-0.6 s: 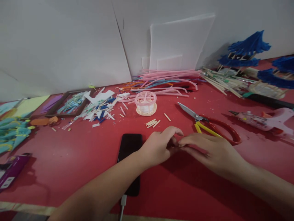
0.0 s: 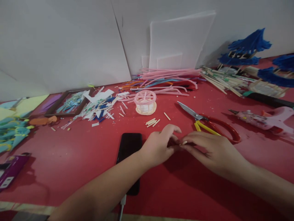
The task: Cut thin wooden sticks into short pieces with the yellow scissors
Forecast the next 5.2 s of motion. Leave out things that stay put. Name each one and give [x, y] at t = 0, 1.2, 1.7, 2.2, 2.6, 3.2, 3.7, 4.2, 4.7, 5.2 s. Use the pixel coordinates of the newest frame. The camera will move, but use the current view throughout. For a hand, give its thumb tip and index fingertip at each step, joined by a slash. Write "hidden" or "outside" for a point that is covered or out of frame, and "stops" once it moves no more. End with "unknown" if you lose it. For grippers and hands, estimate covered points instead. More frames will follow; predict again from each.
scissors with yellow and red handles: [206, 123] [233, 135] [227, 144] [221, 154] [219, 153] [215, 150] [215, 144] [213, 118] [197, 136] [195, 141]
thin wooden stick: [183, 143] [184, 145] [182, 144] [183, 144] [181, 144] [180, 143] [180, 142] [188, 96] [178, 126] [182, 132]
left hand: [178, 149]/[179, 137] [184, 150]/[174, 141] [180, 150]/[175, 140] [177, 150]/[182, 137] [178, 149]/[186, 140] [178, 150]/[184, 136] [177, 144]/[180, 129] [156, 120]/[161, 114] [173, 132]/[174, 134] [177, 139]/[177, 140]
right hand: [185, 142]/[181, 146] [226, 137]/[234, 134] unknown

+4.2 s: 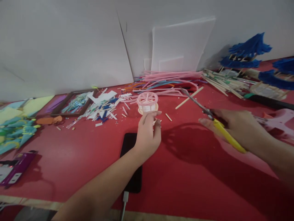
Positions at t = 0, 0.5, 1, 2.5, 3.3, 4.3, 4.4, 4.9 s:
scissors with yellow and red handles: [213, 118] [198, 136] [196, 141] [195, 139] [195, 139] [192, 138] stops
thin wooden stick: [189, 98] [179, 126] [183, 132] [181, 131] [181, 132] [179, 129] [179, 127] [160, 117]
left hand: [158, 121]/[162, 115] [174, 132]/[175, 133] [178, 139]/[179, 139] [175, 138]/[179, 139] [172, 139]/[176, 141] [174, 137]/[176, 138] [172, 136]/[175, 136] [165, 121]/[160, 125]
right hand: [199, 117]/[212, 124] [190, 137]/[200, 139] [196, 142]/[198, 143] [193, 142]/[198, 140] [196, 144]/[200, 142] [188, 140]/[194, 140] [183, 141]/[192, 137] [184, 140]/[190, 132]

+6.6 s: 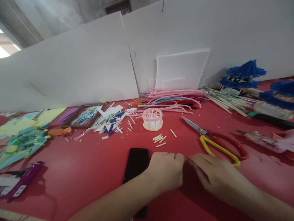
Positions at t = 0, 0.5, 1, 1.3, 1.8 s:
thin wooden stick: [186, 159] [186, 155] [177, 148] [176, 154] hidden
left hand: [176, 167]/[177, 165] [176, 160]/[178, 160] [176, 148]/[170, 159] [164, 137]/[166, 148] [165, 134]/[164, 136]
right hand: [195, 162]/[191, 170] [197, 156]/[190, 164] [185, 147]/[176, 149] [185, 162]/[181, 171] [149, 121]/[140, 112]

